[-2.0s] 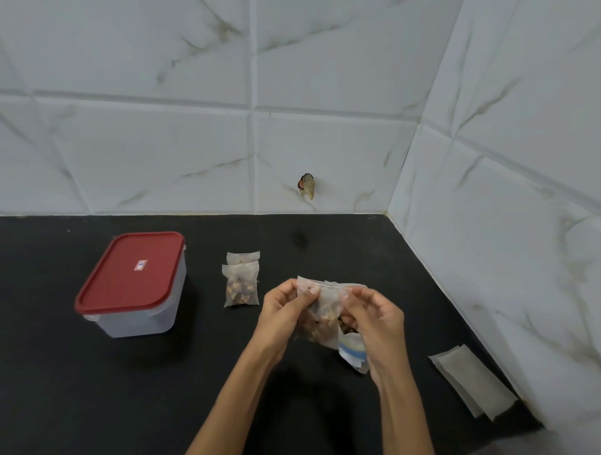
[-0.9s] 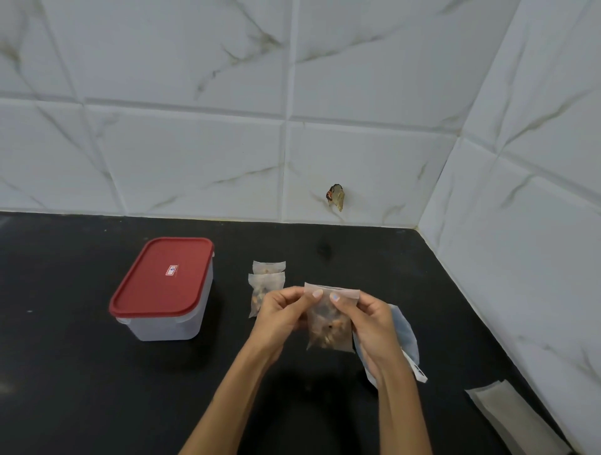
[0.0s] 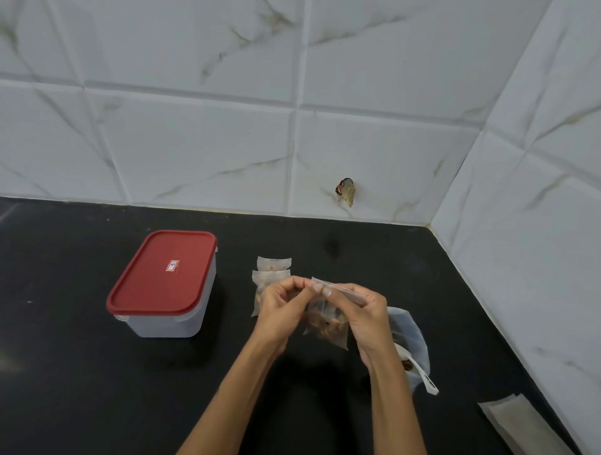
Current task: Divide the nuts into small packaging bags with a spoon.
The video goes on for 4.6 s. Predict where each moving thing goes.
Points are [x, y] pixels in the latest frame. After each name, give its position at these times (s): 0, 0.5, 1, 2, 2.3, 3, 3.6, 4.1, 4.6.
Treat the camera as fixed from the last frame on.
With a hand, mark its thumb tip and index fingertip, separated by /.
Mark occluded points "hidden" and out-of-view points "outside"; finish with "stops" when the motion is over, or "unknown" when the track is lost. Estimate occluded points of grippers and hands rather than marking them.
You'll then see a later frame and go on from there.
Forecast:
small clear zip bag: [330, 315] [314, 305] [314, 315] [282, 324] [275, 319] [273, 317] [265, 315] stops
small clear zip bag: [528, 427] [528, 427] [528, 427] [528, 427] [528, 427] [528, 427] [528, 427] [547, 442] [545, 429]
left hand: [316, 287]/[320, 291] [296, 269]/[300, 278] [318, 294]/[320, 293] [272, 302]/[276, 305] [261, 294]/[264, 296] [252, 290]/[249, 284] [467, 319]/[468, 341] [567, 410]/[513, 400] [551, 379]/[513, 386]
right hand: [323, 292]/[323, 290] [328, 291]/[324, 289] [329, 293]/[322, 292] [302, 305]/[294, 308] [298, 298]/[288, 310] [297, 295]/[291, 313] [506, 328]/[507, 326] outside [568, 451]/[583, 447]

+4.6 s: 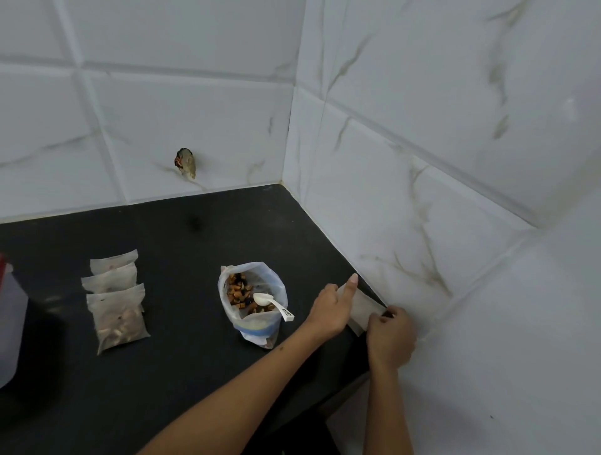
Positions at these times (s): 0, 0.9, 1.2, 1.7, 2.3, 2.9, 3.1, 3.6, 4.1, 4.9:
small clear zip bag: [364, 309] [172, 258] [135, 264] [135, 255] [142, 256] [135, 261] [134, 263] [154, 274] [157, 278] [170, 266]
left hand: [357, 273]/[345, 289] [226, 257]/[170, 219] [199, 268]/[145, 227] [178, 265]/[133, 220] [175, 270]/[138, 232] [171, 267]/[132, 224] [173, 268]/[134, 226] [185, 278]/[156, 237] [186, 281]/[169, 249] [201, 260]/[177, 247]
right hand: [380, 317]/[388, 310] [219, 271]/[213, 265] [199, 232]/[194, 237] [142, 246]/[140, 236] [161, 243]/[144, 246] [157, 262]/[148, 253] [158, 269]/[135, 260] [167, 271]/[140, 277] [154, 292]/[144, 262] [213, 249]/[218, 248]

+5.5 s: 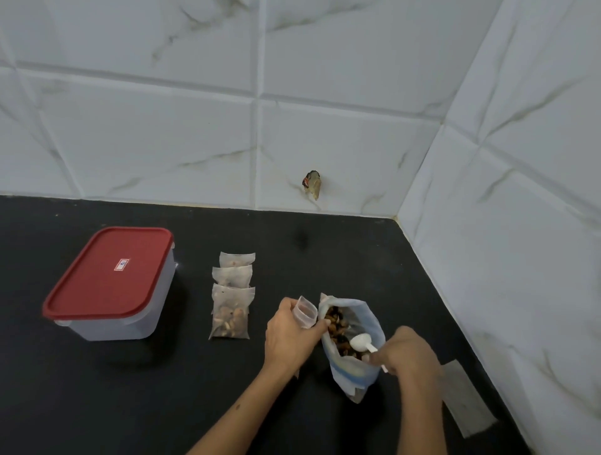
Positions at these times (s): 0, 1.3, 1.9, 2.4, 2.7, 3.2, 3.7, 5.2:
small clear zip bag: [305, 314] [305, 326] [311, 333] [305, 318] [311, 318] [311, 319] [310, 324] [315, 360]
white plastic spoon: [369, 348] [339, 322] [347, 337] [351, 331] [328, 319] [307, 320] [341, 339] [359, 353]
left hand: [328, 317]/[306, 306] [327, 335]/[323, 318] [332, 344]/[332, 322] [329, 332]/[307, 309] [325, 329]/[309, 307] [334, 326]/[309, 303] [327, 334]/[308, 313] [334, 362]/[316, 347]
right hand: [364, 360]/[385, 351] [355, 327]/[344, 329] [362, 345]/[355, 341] [371, 341]/[361, 334] [354, 329]/[344, 318] [326, 331]/[345, 324] [366, 341]/[364, 322] [370, 359]/[375, 344]

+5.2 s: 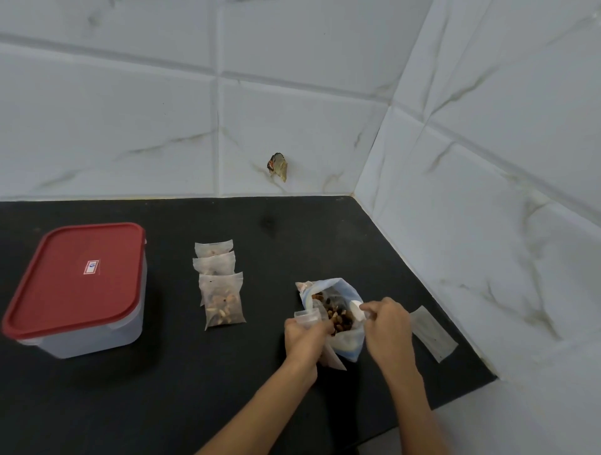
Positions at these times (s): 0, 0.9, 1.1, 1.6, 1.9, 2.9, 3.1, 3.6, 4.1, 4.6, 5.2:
small clear zip bag: [314, 328] [316, 327] [317, 328] [325, 327] [320, 322] [354, 291] [351, 288] [345, 286] [347, 288] [322, 280] [296, 290]
white plastic spoon: [359, 311] [357, 311] [350, 317] [357, 323] [364, 318] [377, 289] [368, 284] [357, 285] [357, 282] [376, 291] [349, 297]
left hand: [333, 325]/[311, 317] [334, 326]/[314, 312] [335, 327]/[315, 315] [344, 327]/[328, 308] [344, 316]/[319, 307] [367, 294]/[350, 279] [366, 293]/[346, 277] [368, 288]/[344, 273] [368, 290]/[345, 275] [338, 280]/[323, 268] [319, 281]/[287, 272]
right hand: [362, 316]/[363, 303] [365, 311]/[362, 303] [358, 309]/[360, 308] [366, 330]/[355, 321] [369, 327]/[361, 317] [389, 288]/[380, 277] [381, 285]/[379, 269] [371, 283]/[364, 271] [367, 282]/[360, 268] [386, 298]/[380, 284] [352, 300]/[355, 294]

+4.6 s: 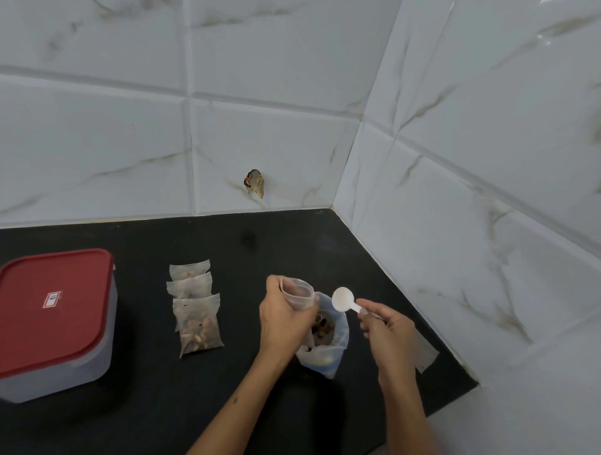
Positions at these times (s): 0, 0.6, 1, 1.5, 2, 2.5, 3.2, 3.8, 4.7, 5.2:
small clear zip bag: [299, 297] [274, 309] [288, 311] [287, 311] [282, 312] [304, 295] [303, 295] [300, 293] [265, 319] [242, 315]
white plastic spoon: [354, 306] [329, 312] [321, 311] [323, 317] [336, 316] [317, 294] [312, 294] [310, 293] [317, 354] [317, 354]
large blue-striped bag of nuts: [324, 336] [324, 336] [314, 330] [312, 330] [316, 332] [304, 346] stops
left hand: [316, 297]/[300, 285] [297, 298]/[265, 290] [307, 317]/[292, 306] [305, 320]/[294, 309] [303, 311]/[278, 299] [328, 300]/[302, 286] [322, 301]/[302, 285] [323, 299]/[301, 282] [251, 258]/[267, 284] [229, 286]/[239, 295]
right hand: [363, 312]/[357, 299] [332, 315]/[335, 308] [335, 312]/[327, 306] [332, 322]/[324, 319] [348, 326]/[337, 318] [331, 296]/[320, 287] [324, 297]/[317, 286] [324, 297]/[316, 283] [271, 302]/[276, 294] [265, 292]/[265, 295]

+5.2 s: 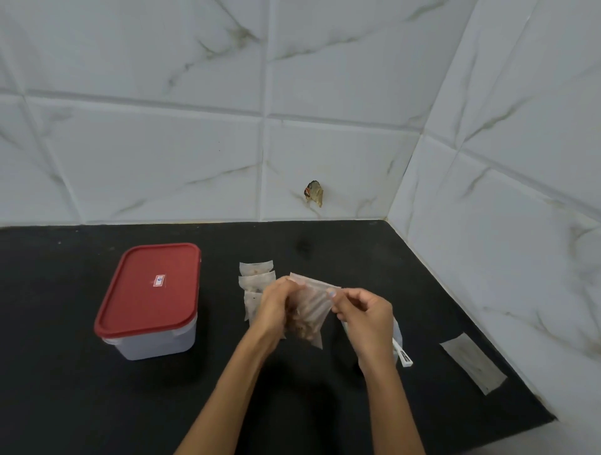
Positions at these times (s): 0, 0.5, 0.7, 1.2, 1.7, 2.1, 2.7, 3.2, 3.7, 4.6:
small clear zip bag: [309, 309] [303, 298] [306, 297] [305, 300] [299, 293] [298, 295] [297, 301] [287, 310] [271, 335] [268, 332]
left hand: [298, 282]/[306, 291] [291, 275]/[299, 272] [293, 272]/[300, 271] [296, 271]/[301, 275] [282, 267]/[287, 272] [295, 278]/[294, 270] [298, 281]/[302, 280] [289, 288]/[293, 288] [261, 314]/[272, 319] [247, 310]/[249, 305]
right hand: [331, 290]/[330, 293] [307, 276]/[311, 267] [304, 275]/[304, 271] [299, 274]/[298, 275] [303, 277]/[304, 274] [308, 278]/[306, 274] [309, 279]/[304, 280] [303, 289]/[299, 291] [286, 314]/[282, 318] [287, 308]/[285, 304]

